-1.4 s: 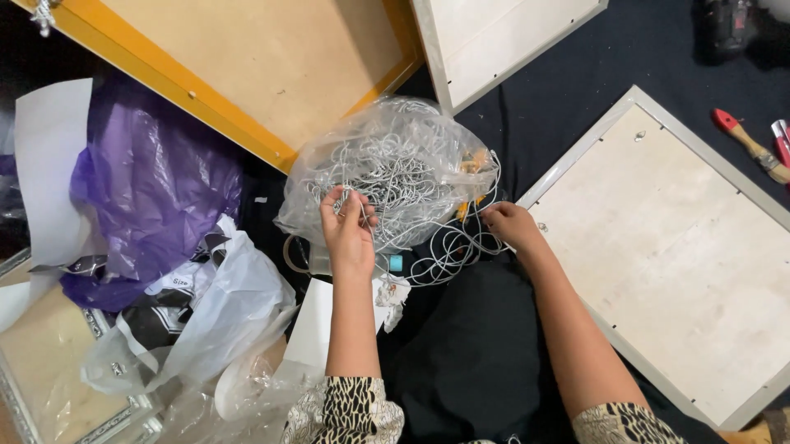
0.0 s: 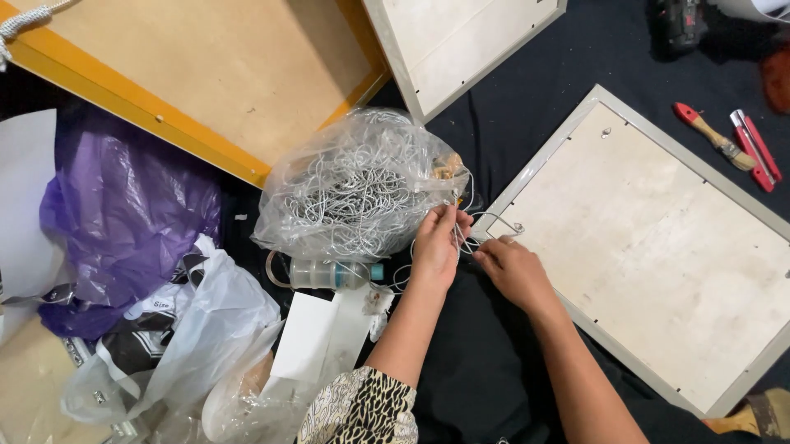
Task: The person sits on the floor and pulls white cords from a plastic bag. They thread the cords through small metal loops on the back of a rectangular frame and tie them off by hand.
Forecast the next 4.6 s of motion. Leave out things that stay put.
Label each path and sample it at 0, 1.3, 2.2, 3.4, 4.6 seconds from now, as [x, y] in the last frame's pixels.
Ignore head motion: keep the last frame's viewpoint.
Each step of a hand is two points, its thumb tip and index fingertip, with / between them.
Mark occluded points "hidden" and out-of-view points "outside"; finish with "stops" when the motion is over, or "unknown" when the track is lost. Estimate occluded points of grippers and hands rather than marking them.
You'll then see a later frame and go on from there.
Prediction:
white cord: [475, 237] [483, 231] [510, 230] [484, 219] [480, 240]
left hand: [451, 207]/[453, 210] [482, 222]/[483, 227] [396, 245]/[396, 241] [453, 211]/[467, 205] [482, 234]/[487, 225]
right hand: [477, 254]/[477, 255] [483, 220]/[483, 212] [657, 217]/[656, 219] [503, 226]/[503, 206] [489, 241]/[483, 241]

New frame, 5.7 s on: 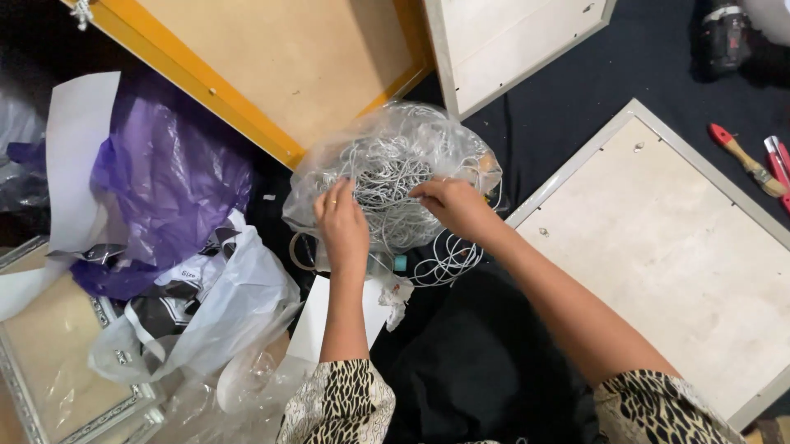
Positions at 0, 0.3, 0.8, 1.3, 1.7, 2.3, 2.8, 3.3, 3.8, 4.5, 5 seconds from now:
white cord with knotted ends: hidden hidden hidden hidden hidden [383, 194] [395, 197] [422, 222] [433, 201] [411, 192] [412, 189]
left hand: [350, 203]/[353, 182] [390, 196]/[385, 164] [361, 190]/[354, 165] [403, 211]/[384, 182] [381, 210]/[377, 207] [385, 201]/[379, 183] [372, 207]/[372, 213] [379, 219]/[380, 217] [388, 218]/[390, 207] [353, 193]/[353, 189] [334, 184]/[335, 188]
right hand: [421, 198]/[411, 194] [418, 168]/[412, 140] [419, 167]/[409, 153] [404, 157]/[403, 144] [408, 182]/[397, 173] [389, 197]/[395, 193] [413, 188]/[421, 185] [465, 219]/[473, 218] [481, 190]/[486, 190] [465, 198]/[467, 196] [473, 190]/[475, 188]

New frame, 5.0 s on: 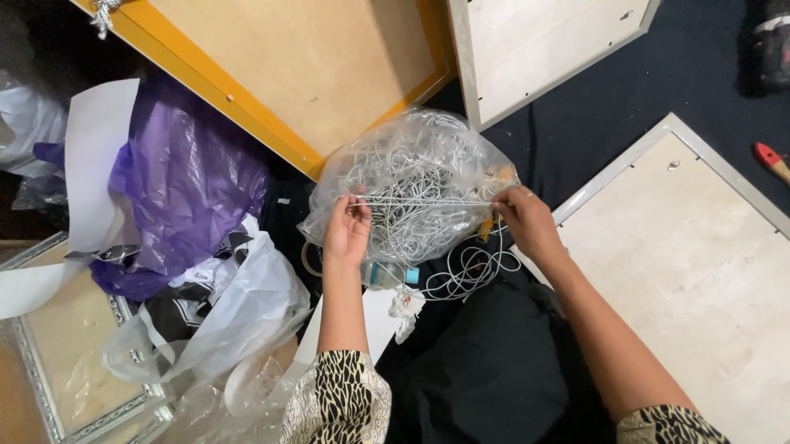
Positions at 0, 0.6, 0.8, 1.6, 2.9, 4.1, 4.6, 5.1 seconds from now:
white cord with knotted ends: [427, 202] [517, 195] [507, 203] [577, 234] [567, 228] [574, 229] [685, 326] [679, 307]
left hand: [348, 194]/[349, 199] [313, 218]/[320, 217] [327, 206]/[335, 200] [580, 235]/[576, 224] [564, 235]/[565, 237] [411, 198]/[413, 205] [632, 273]/[639, 229] [723, 338]/[751, 318]
right hand: [491, 206]/[494, 204] [645, 179]/[644, 173] [660, 204]/[657, 198] [576, 233]/[582, 218] [585, 225]/[575, 217] [782, 254]/[768, 254] outside/[784, 309] [710, 327]/[714, 323]

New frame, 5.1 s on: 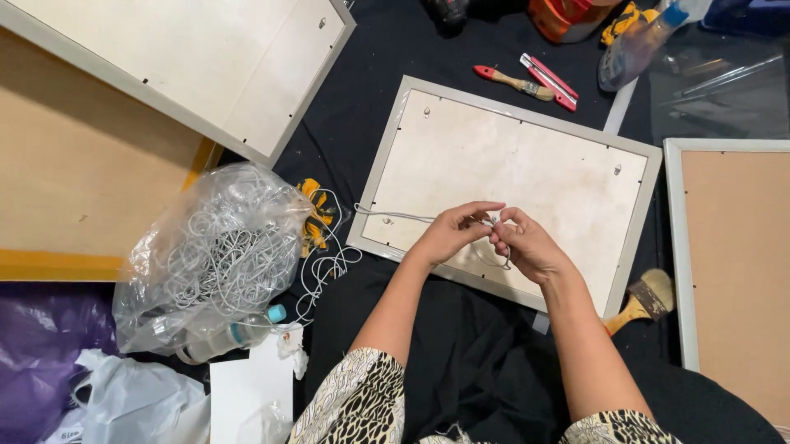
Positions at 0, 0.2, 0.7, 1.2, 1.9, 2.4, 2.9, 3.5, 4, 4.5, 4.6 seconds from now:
white cord with knotted ends: [463, 222] [462, 222] [458, 188] [494, 208] [483, 197] [471, 159] [459, 156] stops
left hand: [491, 229]/[501, 204] [490, 220]/[493, 218] [385, 167]/[385, 164] [416, 174]/[418, 170] [412, 138]/[413, 130] [423, 119]/[431, 102] [425, 120]/[429, 116] stops
right hand: [495, 224]/[500, 219] [491, 222]/[493, 218] [544, 208]/[556, 188] [419, 180]/[418, 165] [445, 153]/[445, 152] [443, 108]/[442, 106] [438, 114]/[436, 109] [436, 113]/[433, 111] stops

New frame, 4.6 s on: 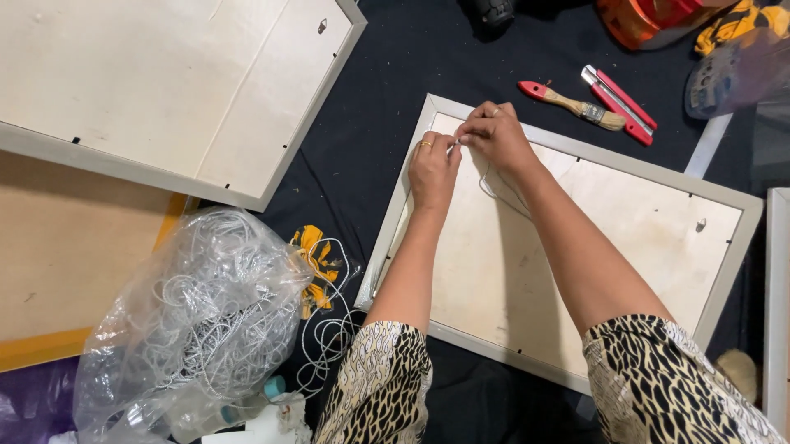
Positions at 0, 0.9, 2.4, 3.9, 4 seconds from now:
white cord with knotted ends: [489, 189] [469, 143] [463, 142] [412, 159] [397, 161]
left hand: [455, 148]/[451, 144] [442, 144]/[439, 148] [442, 167]/[442, 132] [388, 116]/[395, 110] [360, 98]/[385, 97]
right hand: [459, 138]/[459, 134] [473, 149]/[485, 132] [473, 165]/[474, 171] [443, 241]/[447, 239] [438, 245]/[443, 247]

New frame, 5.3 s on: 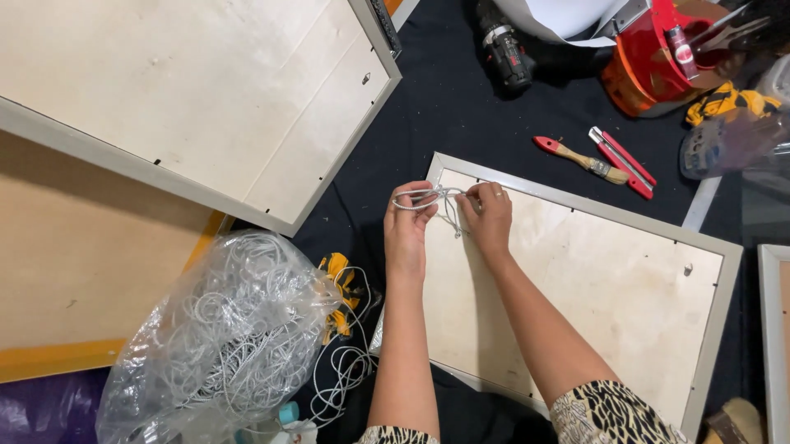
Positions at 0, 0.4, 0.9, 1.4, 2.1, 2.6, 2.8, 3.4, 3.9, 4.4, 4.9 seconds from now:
white cord with knotted ends: [432, 200] [424, 199] [426, 200] [439, 196] [453, 199] [455, 198] [456, 197] [454, 195] [448, 193] [453, 206] [450, 204]
left hand: [402, 190]/[425, 186] [390, 185]/[421, 186] [422, 190]/[430, 193] [449, 211]/[451, 198] [461, 193]/[460, 191] [460, 192]/[459, 187] [465, 196]/[469, 188] [452, 188]/[461, 178] [454, 180]/[454, 180] [451, 200]/[473, 192] [461, 193]/[461, 192]
right hand: [459, 196]/[470, 196] [475, 197]/[476, 200] [471, 192]/[469, 187] [465, 199]/[472, 193] [472, 197]/[474, 188] [472, 195]/[475, 194] [472, 194]/[474, 191] [472, 191]/[474, 191] [468, 197]/[469, 195] [470, 203]/[474, 195] [473, 206]/[476, 200]

